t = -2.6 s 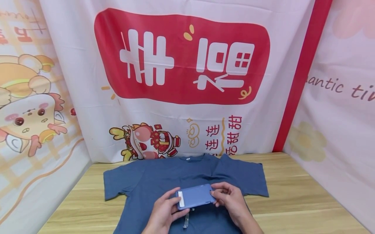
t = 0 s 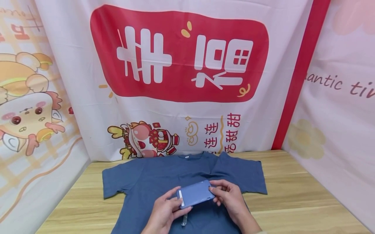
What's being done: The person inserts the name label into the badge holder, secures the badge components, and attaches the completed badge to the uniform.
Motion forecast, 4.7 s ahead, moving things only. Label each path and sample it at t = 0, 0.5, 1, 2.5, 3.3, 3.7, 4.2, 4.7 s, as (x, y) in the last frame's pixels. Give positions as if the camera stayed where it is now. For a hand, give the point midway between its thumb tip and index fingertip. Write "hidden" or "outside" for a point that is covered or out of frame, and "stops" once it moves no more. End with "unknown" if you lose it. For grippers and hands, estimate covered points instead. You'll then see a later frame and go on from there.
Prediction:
right hand: (206, 184) (206, 184) (206, 184) (204, 183) (201, 183) stops

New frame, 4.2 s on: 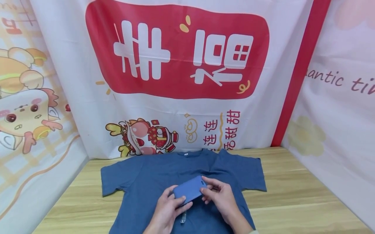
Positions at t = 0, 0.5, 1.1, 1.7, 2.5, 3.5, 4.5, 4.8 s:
blue badge holder with name card: (190, 190) (189, 191) (189, 192) (187, 192) (186, 192) (183, 188) (171, 190) (170, 190)
left hand: (178, 190) (177, 189) (178, 190) (182, 192) (185, 193) (184, 187) (170, 183) (163, 179)
right hand: (198, 182) (199, 182) (197, 183) (196, 183) (195, 183) (193, 179) (184, 205) (181, 209)

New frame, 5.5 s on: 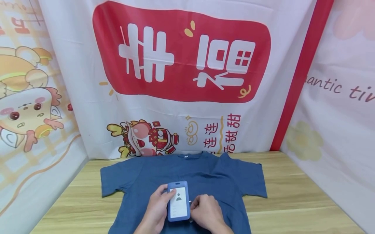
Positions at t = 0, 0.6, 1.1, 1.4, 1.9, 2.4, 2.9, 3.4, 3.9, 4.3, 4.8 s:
blue badge holder with name card: (178, 201) (179, 203) (181, 205) (182, 206) (180, 206) (179, 207) (181, 212) stops
metal badge clip with clear strap: (190, 204) (196, 195) (201, 185) (200, 180) (195, 177) (197, 177) (189, 181) (187, 182) stops
left hand: (172, 185) (174, 187) (177, 189) (179, 189) (177, 189) (176, 188) (178, 193) (179, 191) stops
right hand: (189, 210) (192, 195) (198, 183) (196, 179) (192, 175) (194, 176) (186, 179) stops

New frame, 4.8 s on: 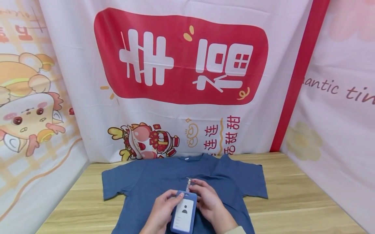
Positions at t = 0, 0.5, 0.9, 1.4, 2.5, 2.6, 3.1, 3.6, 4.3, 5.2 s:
metal badge clip with clear strap: (188, 186) (187, 186) (187, 185) (186, 187) (181, 189) (181, 189) (181, 188) (179, 190) stops
left hand: (181, 191) (181, 192) (183, 195) (186, 195) (182, 197) (183, 197) (174, 180) stops
right hand: (187, 181) (185, 182) (186, 181) (185, 184) (179, 191) (179, 191) (178, 192) (175, 194) (175, 195) (180, 185)

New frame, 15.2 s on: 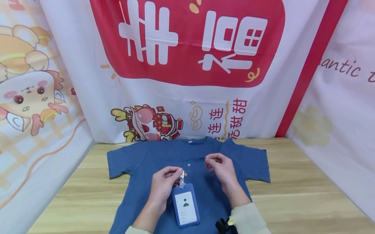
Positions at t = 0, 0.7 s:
right hand: (203, 158) (214, 161)

